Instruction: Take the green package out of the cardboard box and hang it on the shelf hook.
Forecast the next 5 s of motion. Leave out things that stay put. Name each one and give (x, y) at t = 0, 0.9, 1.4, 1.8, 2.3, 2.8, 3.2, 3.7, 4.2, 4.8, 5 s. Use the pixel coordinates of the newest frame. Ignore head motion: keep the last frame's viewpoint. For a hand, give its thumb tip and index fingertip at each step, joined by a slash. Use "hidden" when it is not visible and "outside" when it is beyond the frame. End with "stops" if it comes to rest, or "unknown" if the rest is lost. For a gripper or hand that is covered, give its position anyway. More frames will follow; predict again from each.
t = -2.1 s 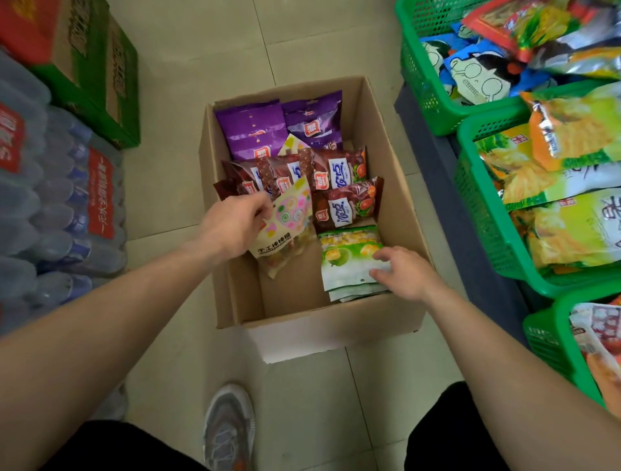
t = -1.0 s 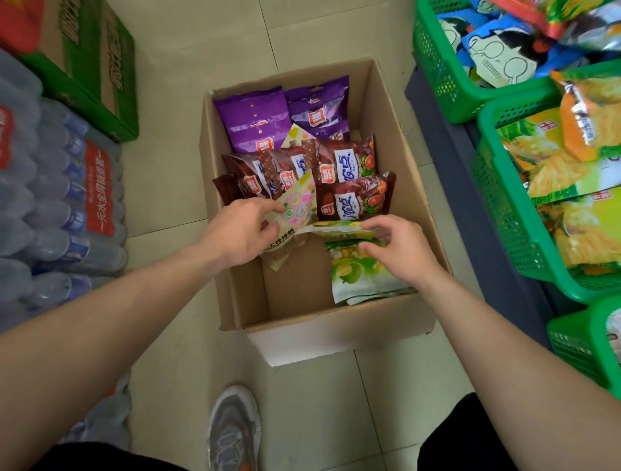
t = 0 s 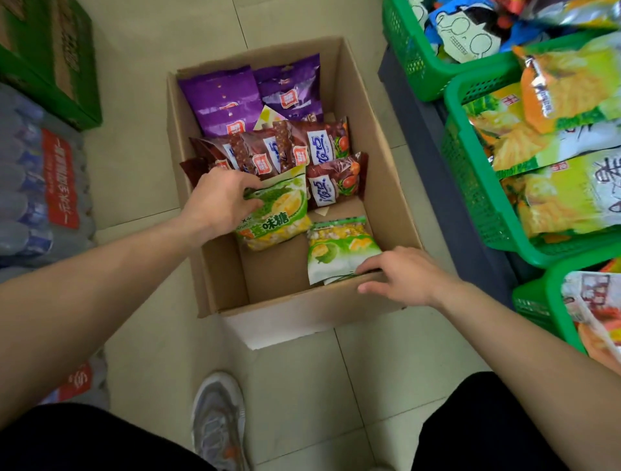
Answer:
green durian candy bag: (276, 210) (278, 215) (276, 215) (276, 212) (279, 214) (287, 220) (279, 223) (269, 240) hidden hidden hidden
green durian candy bag: (342, 250) (339, 246) (335, 258) (335, 260) (333, 264) (335, 261) (324, 226) (298, 229) (303, 226) (255, 38) hidden
left hand: (262, 201)/(259, 181) (266, 209)/(263, 187) (264, 209)/(262, 188) (263, 206)/(258, 184) (266, 206)/(262, 183) (283, 206)/(279, 198) (288, 205)/(286, 200) (294, 206)/(282, 218) (288, 209)/(288, 210) outside unknown
right hand: (354, 286)/(352, 267) (343, 291)/(344, 254) (346, 292)/(339, 260) (344, 289)/(342, 273) (345, 291)/(349, 279) (343, 256)/(344, 252) (324, 197)/(324, 191) (296, 192)/(304, 189) (353, 231)/(348, 225) (476, 75)/(469, 71) unknown

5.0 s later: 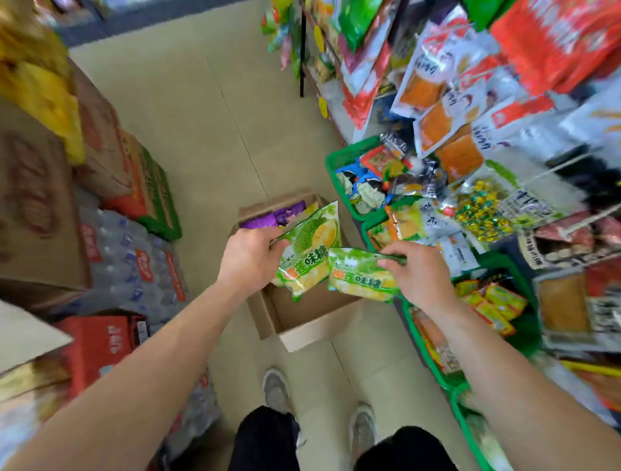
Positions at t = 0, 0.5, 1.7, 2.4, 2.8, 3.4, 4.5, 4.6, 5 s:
green durian candy bag: (309, 251) (488, 29) hidden hidden hidden hidden hidden hidden hidden
left hand: (283, 240)/(273, 252) outside unknown
right hand: (379, 262)/(380, 258) outside unknown

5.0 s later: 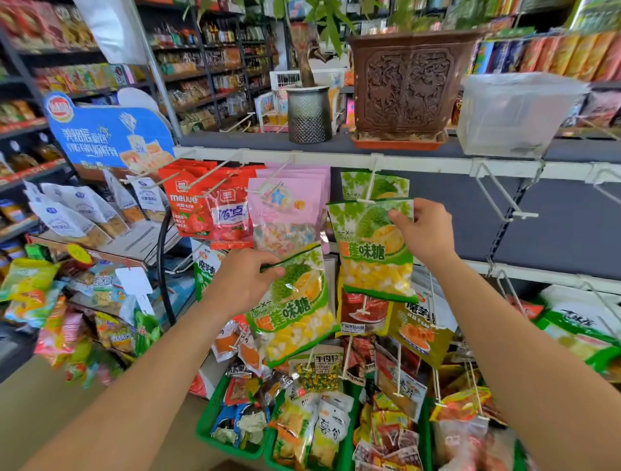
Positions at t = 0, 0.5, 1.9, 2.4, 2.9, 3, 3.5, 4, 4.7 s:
cream lollipop bag: hidden hidden (276, 308) (277, 309) (285, 299) (287, 298) (319, 290) (423, 299) (488, 263)
green durian candy bag: (291, 306) (303, 286) (367, 268) (371, 250) (372, 239) (376, 228) (371, 216) stops
green durian candy bag: (375, 249) (376, 214) (371, 188) (371, 188) (371, 188) (371, 188) hidden hidden hidden
left hand: (284, 266)/(279, 278) (295, 250)/(293, 257) (265, 285)/(269, 284) (273, 281)/(266, 260) (279, 269)/(280, 257) (282, 267)/(284, 256) (319, 262)/(319, 252) (397, 267)/(388, 259) (411, 269)/(401, 255)
right hand: (392, 209)/(395, 219) (395, 184)/(408, 200) (388, 228)/(406, 239) (394, 209)/(408, 220) (398, 198)/(405, 209) (399, 190)/(406, 199) (387, 238)/(387, 233) (464, 259)/(466, 262) (537, 216)/(538, 218)

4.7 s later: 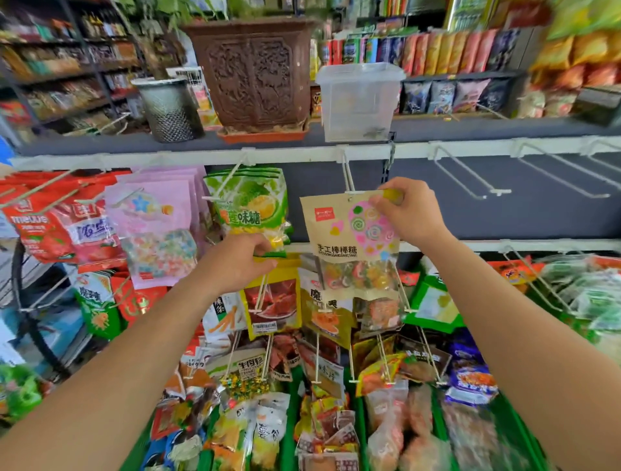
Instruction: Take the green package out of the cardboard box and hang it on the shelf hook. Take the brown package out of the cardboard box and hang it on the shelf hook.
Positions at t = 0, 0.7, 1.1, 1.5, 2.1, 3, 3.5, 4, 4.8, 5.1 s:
cream lollipop bag: (353, 243) (346, 200) (342, 206) (342, 206) hidden hidden hidden hidden hidden hidden
left hand: (277, 261)/(271, 248) (276, 261)/(269, 248) (230, 316)/(221, 293) outside outside outside outside outside outside outside
right hand: (374, 194)/(376, 196) (367, 178)/(379, 167) (325, 268)/(335, 245) (162, 433)/(172, 383) outside outside outside outside outside outside

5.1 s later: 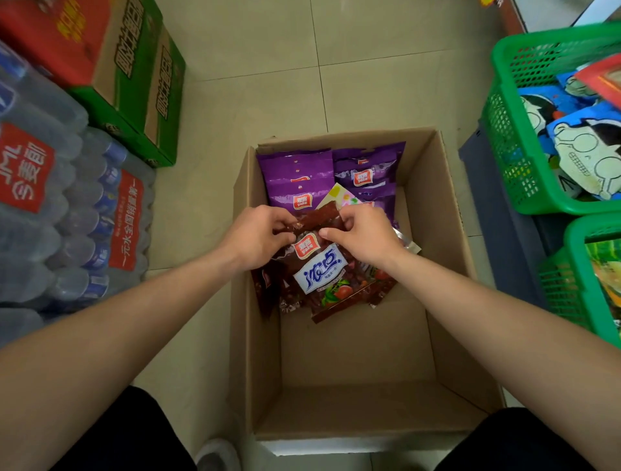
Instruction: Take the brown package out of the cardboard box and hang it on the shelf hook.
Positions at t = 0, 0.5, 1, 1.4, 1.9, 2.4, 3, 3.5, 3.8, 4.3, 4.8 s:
brown candy bag: (321, 265) (316, 260) (300, 218) (306, 182) hidden hidden hidden hidden hidden hidden hidden
brown candy bag: (376, 280) (370, 264) (380, 252) (367, 238) (335, 226) (271, 169) (125, 251) (142, 256) (142, 269) (154, 268) (135, 235)
brown candy bag: (284, 237) (284, 237) (284, 237) (284, 237) (284, 237) (284, 237) (284, 237) (268, 248) (278, 268) (255, 296) (265, 275)
left hand: (296, 238)/(296, 224) (289, 230)/(290, 217) (264, 186)/(264, 175) (278, 159)/(286, 151) (308, 174)/(312, 177) (210, 100)/(220, 109) (62, 204)/(74, 203) (85, 214)/(98, 214) (90, 224)/(99, 224) (106, 225)/(114, 225) (88, 179)/(99, 184)
right hand: (321, 231)/(341, 237) (357, 239)/(360, 224) (387, 224)/(386, 230) (375, 194)/(371, 197) (351, 173)/(347, 176) (368, 192)/(368, 187) (251, 282)/(264, 240) (285, 247)/(266, 218) (277, 259)/(276, 245) (259, 284)/(260, 269) (294, 257)/(297, 251)

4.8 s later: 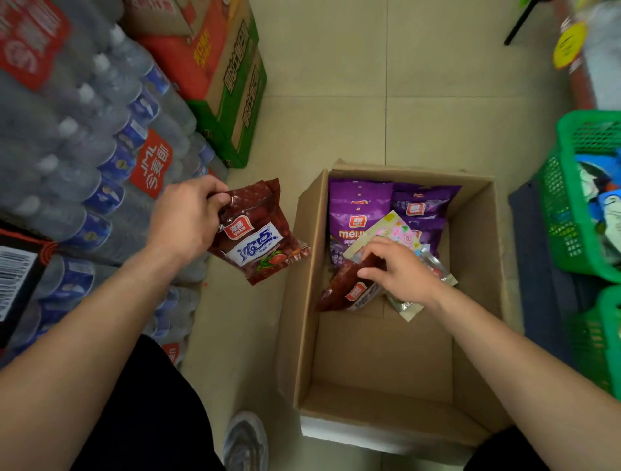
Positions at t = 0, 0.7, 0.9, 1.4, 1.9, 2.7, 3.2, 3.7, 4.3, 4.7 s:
brown candy bag: (256, 238) (381, 244) (371, 249) (359, 235) (363, 231) (366, 235) hidden hidden outside hidden
brown candy bag: (353, 286) (431, 290) (409, 287) (396, 276) (394, 275) (398, 268) (393, 268) (418, 266) hidden hidden
left hand: (225, 190)/(229, 193) (368, 220)/(371, 223) (363, 229)/(366, 233) (350, 215)/(354, 217) (357, 217)/(359, 214) (370, 219)/(369, 222) (374, 224)/(375, 222) (394, 232)/(393, 235) outside unknown
right hand: (356, 272)/(361, 268) (419, 257)/(422, 253) (400, 256)/(403, 254) (390, 239)/(392, 234) (393, 229)/(399, 230) (390, 222)/(395, 223) (387, 219)/(391, 221) (412, 236)/(420, 242) unknown

